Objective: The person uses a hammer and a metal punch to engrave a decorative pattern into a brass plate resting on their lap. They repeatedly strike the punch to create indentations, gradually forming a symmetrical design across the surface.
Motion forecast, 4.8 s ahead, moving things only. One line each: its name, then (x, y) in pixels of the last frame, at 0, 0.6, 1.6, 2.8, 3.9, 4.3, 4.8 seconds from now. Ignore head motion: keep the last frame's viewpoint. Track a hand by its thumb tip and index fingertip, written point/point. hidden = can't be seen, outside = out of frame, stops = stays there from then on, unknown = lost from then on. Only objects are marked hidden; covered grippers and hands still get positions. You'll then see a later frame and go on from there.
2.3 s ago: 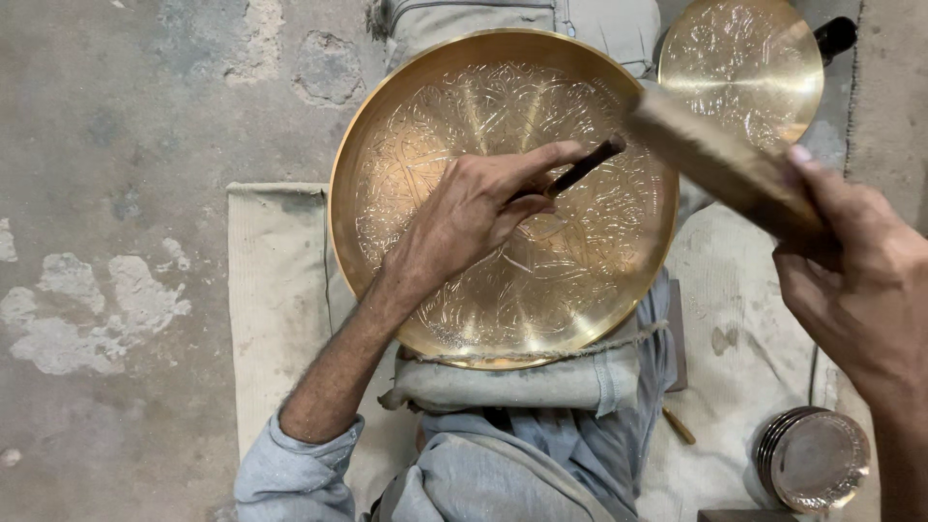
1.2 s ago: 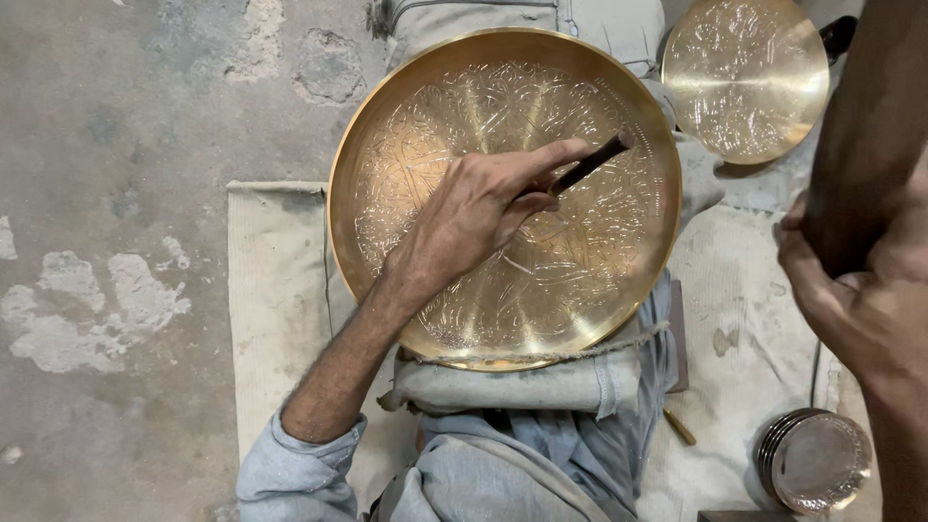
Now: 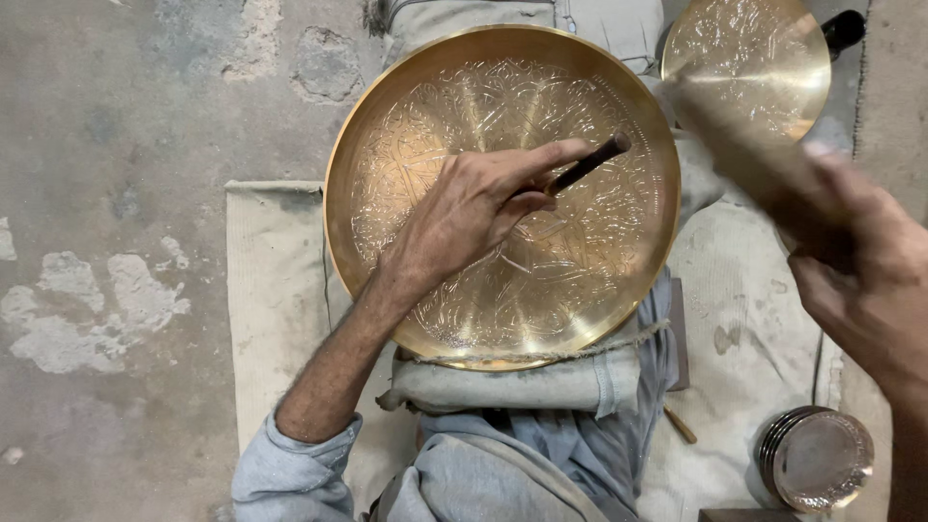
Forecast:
wooden mallet stick: (763, 168) (738, 190) (727, 184) (848, 154) (726, 187) (832, 144) (834, 148)
left hand: (549, 205)/(582, 144) (547, 213)/(580, 149) (548, 212)/(582, 149) (548, 214)/(586, 162) (551, 213)/(587, 155) (550, 213)/(582, 151) (552, 214)/(591, 154)
right hand: (807, 248)/(828, 168) (801, 236)/(807, 167) (804, 252)/(804, 185) (776, 240)/(820, 196) (790, 239)/(815, 195) (764, 240)/(802, 202) (784, 222)/(856, 173)

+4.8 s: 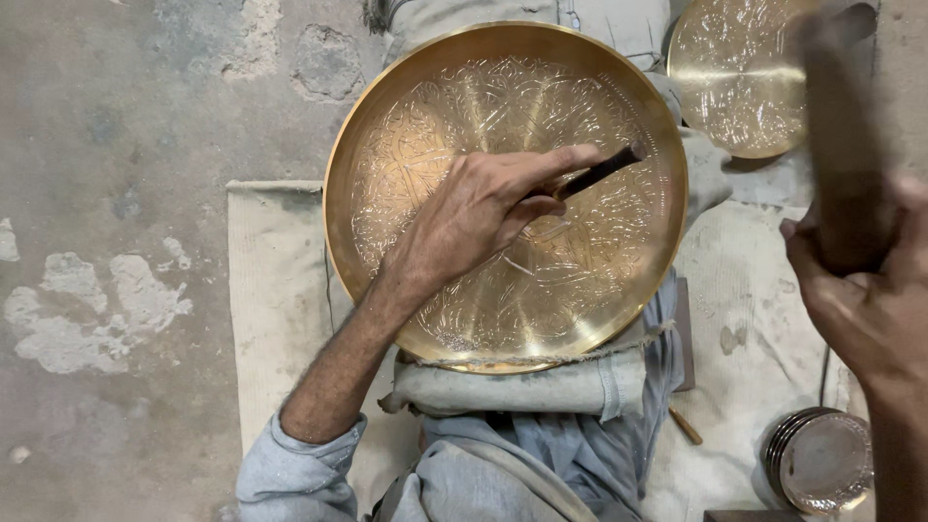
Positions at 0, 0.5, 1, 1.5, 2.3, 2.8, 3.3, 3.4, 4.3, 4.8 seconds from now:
wooden mallet stick: (844, 145) (790, 170) (744, 174) (728, 170) (730, 163) (867, 119) (749, 132) (855, 134) (724, 168) (720, 194)
dark metal punch: (596, 173) (597, 173) (596, 171) (594, 171) (596, 170) (603, 174) (604, 171) (599, 172) (599, 179) (579, 164)
left hand: (554, 214)/(594, 153) (555, 212)/(593, 158) (554, 217)/(591, 153) (555, 214)/(592, 153) (558, 215)/(594, 150) (557, 208)/(596, 158) (557, 212)/(596, 155) (557, 211)/(594, 152) (558, 213)/(594, 166) (543, 196)/(569, 148)
right hand: (792, 220)/(867, 171) (798, 242)/(846, 200) (793, 229)/(821, 197) (809, 233)/(819, 184) (788, 240)/(797, 184) (772, 209)/(796, 190) (783, 217)/(808, 163) (769, 217)/(789, 183) (776, 229)/(799, 203) (743, 273)/(771, 231)

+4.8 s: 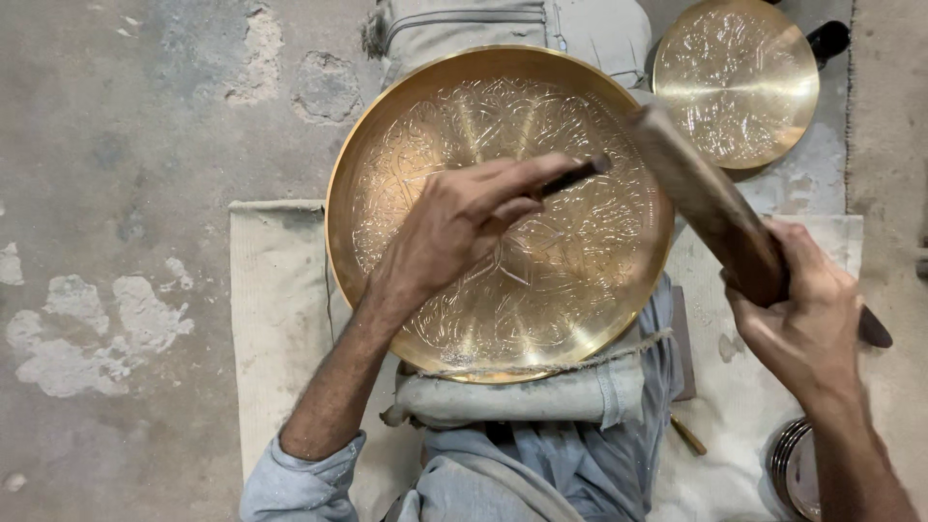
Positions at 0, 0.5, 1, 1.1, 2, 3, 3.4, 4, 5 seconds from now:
wooden mallet stick: (710, 203) (772, 325) (843, 198) (767, 183) (654, 54) (757, 60) (685, 55) (824, 69) (843, 76)
dark metal punch: (573, 177) (494, 121) (556, 102) (550, 103) (529, 113) (531, 112) (529, 112) (533, 113) (539, 113)
left hand: (539, 209)/(563, 163) (498, 158)/(492, 103) (546, 141)/(550, 87) (544, 141)/(546, 86) (530, 148)/(528, 101) (531, 147)/(529, 95) stops
right hand: (737, 280)/(761, 238) (643, 350)/(660, 344) (724, 300)/(746, 273) (738, 286)/(758, 244) (759, 111)/(777, 36) (764, 137)/(784, 42) (787, 138)/(795, 71) (758, 127)/(806, 28) (781, 138)/(821, 87)

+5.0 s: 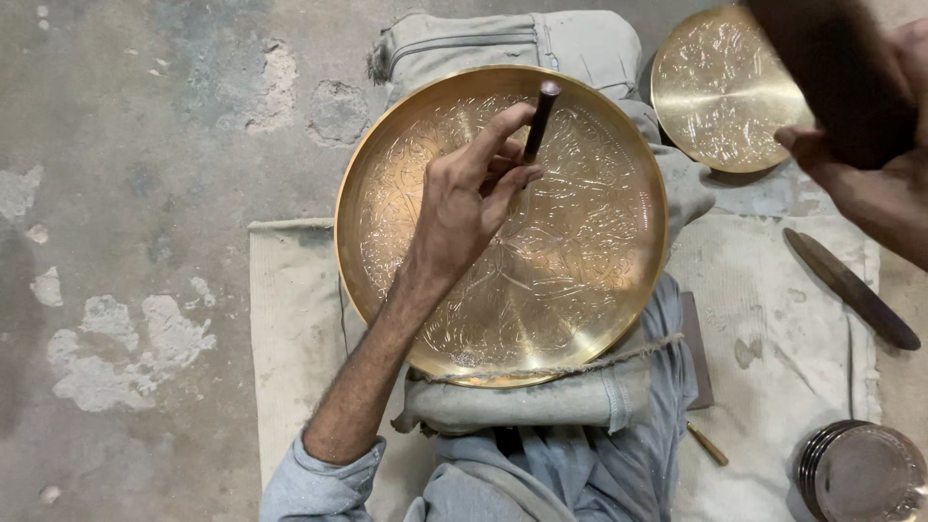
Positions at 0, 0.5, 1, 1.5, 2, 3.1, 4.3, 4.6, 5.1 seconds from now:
wooden mallet stick: (838, 75) (823, 60) (829, 75) (814, 77) (797, 80) (719, 94) (717, 102) (728, 90) (722, 100)
right hand: (781, 139)/(817, 87) (812, 150)/(818, 87) (841, 142)/(810, 46) (819, 156)/(819, 47) (818, 160)/(815, 50) (846, 140)/(804, 54) (842, 146)/(793, 72) stops

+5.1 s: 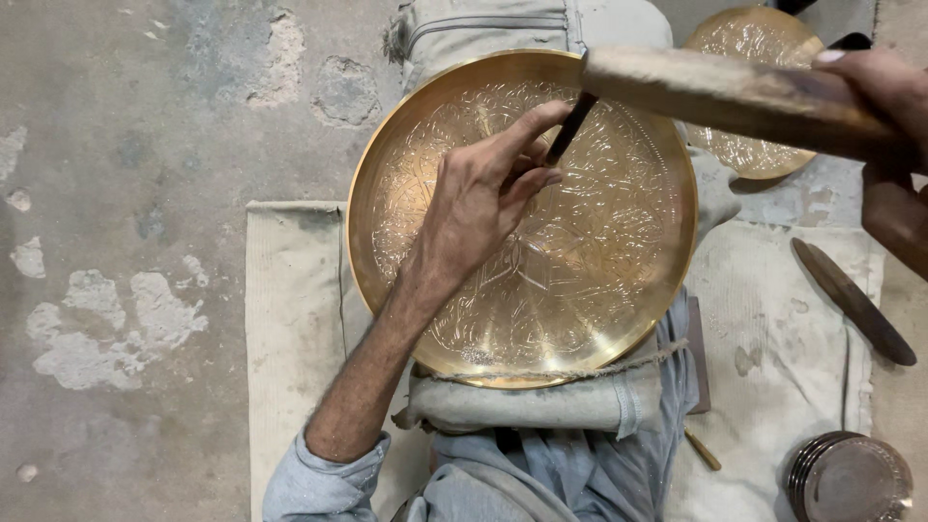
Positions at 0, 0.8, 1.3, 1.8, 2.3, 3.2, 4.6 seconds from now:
wooden mallet stick: (748, 103) (755, 87) (749, 92) (744, 93) (736, 100) (862, 67) (814, 85)
dark metal punch: (570, 130) (572, 127) (569, 128) (564, 130) (561, 134) (553, 131) (537, 139)
left hand: (553, 166)/(562, 107) (553, 169)/(563, 109) (552, 167)/(561, 109) (549, 169)/(558, 109) (548, 169)/(556, 111) (544, 175)/(547, 114) (531, 182)/(532, 121)
right hand: (864, 165)/(822, 78) (852, 157)/(810, 70) (850, 151)/(811, 70) (852, 137)/(818, 64) (846, 140)/(806, 70) (827, 149)/(789, 76) (834, 140)/(791, 57)

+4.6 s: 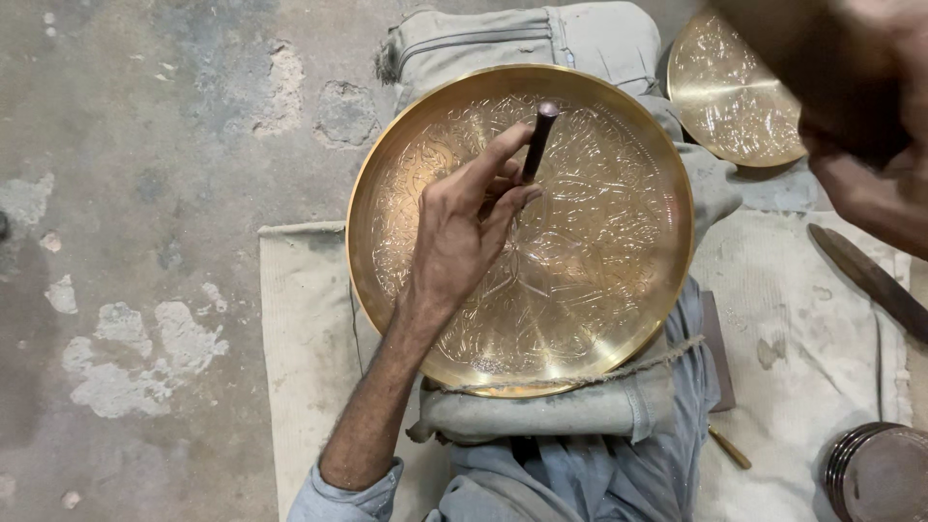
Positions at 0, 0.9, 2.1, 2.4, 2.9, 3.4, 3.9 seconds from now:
wooden mallet stick: (815, 70) (746, 68) (727, 83) (799, 63) (775, 55) (756, 64) (716, 88)
right hand: (842, 124)/(788, 44) (850, 125)/(798, 82) (850, 130)/(813, 53) (860, 129)/(804, 58) (836, 120)/(801, 35) (831, 124)/(796, 37) (810, 149)/(787, 50)

